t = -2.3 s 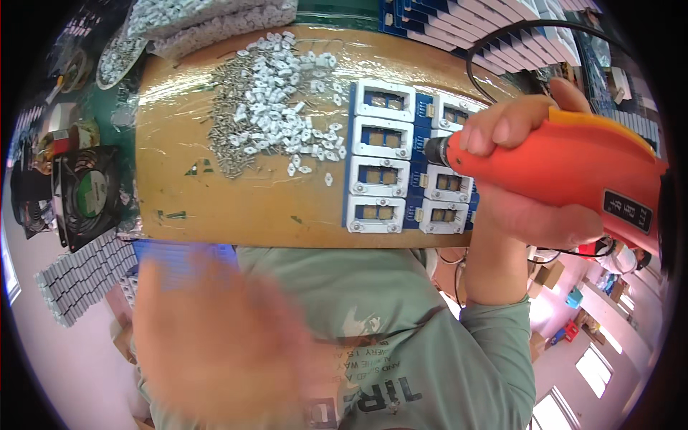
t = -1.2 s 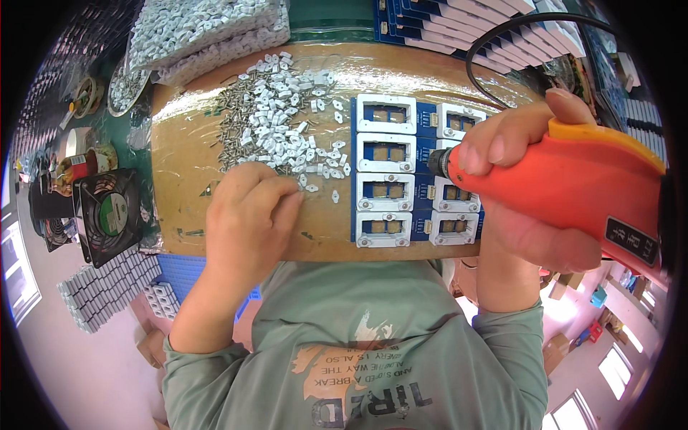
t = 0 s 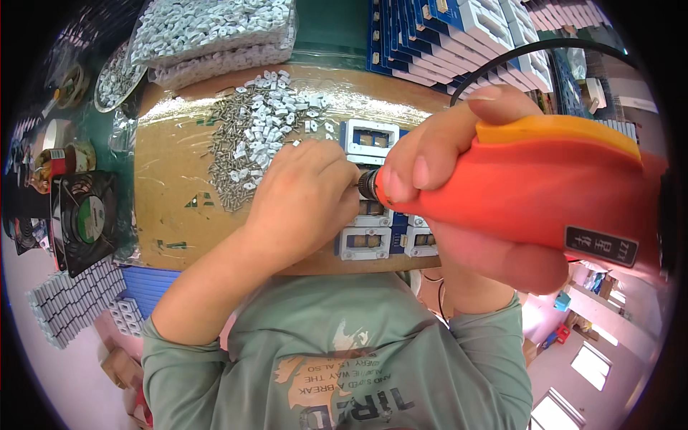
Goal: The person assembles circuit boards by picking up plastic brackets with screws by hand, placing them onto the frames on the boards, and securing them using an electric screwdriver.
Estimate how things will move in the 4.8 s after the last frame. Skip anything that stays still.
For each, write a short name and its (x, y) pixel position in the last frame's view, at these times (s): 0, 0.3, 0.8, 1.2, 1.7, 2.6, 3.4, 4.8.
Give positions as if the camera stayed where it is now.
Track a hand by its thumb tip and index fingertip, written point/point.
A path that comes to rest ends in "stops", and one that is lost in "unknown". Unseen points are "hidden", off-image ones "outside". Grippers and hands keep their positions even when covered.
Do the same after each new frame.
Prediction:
red electric screwdriver: (527, 193) (523, 207) (525, 214) (533, 226) (523, 246) (507, 247) (543, 188) (536, 200)
left hand: (347, 191)/(346, 184) (350, 195)/(348, 189) (355, 196)/(351, 190) (355, 189)/(351, 183) (351, 198)/(352, 188) (349, 200)/(353, 188) (269, 205)/(270, 194) (293, 220)/(295, 210)
right hand: (557, 302)/(462, 44) (539, 345)/(438, 72) (515, 341)/(444, 119) (503, 309)/(417, 109) (493, 364)/(480, 170) (463, 378)/(439, 179) (581, 266)/(560, 114) (556, 299)/(546, 131)

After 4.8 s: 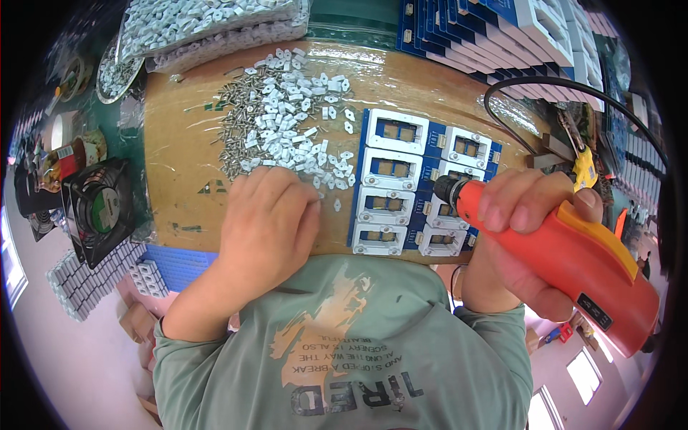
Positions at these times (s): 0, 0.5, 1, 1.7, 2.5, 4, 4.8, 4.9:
red electric screwdriver: (559, 253) (559, 256) (571, 262) (583, 244) (571, 269) (570, 234) (571, 245) (571, 245)
left hand: (310, 207)/(312, 199) (314, 198)/(316, 189) (326, 202)/(331, 192) (391, 164)/(393, 160) (397, 172)/(396, 159) (292, 189)/(298, 176) (335, 215)/(336, 209) (332, 216)/(336, 209)
right hand: (548, 350)/(593, 187) (535, 355)/(589, 196) (550, 374)/(623, 219) (566, 386)/(619, 125) (501, 379)/(538, 184) (564, 331)/(585, 152) (545, 334)/(579, 162) (549, 342)/(584, 168)

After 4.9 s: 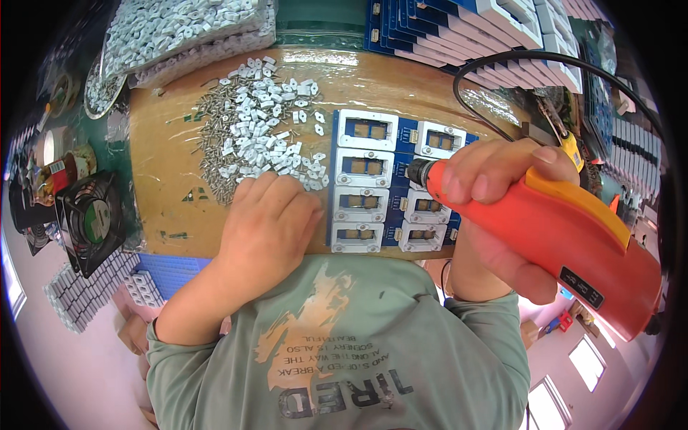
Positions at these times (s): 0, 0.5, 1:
left hand: (311, 217)/(313, 210) (316, 217)/(313, 209) (312, 204)/(317, 195)

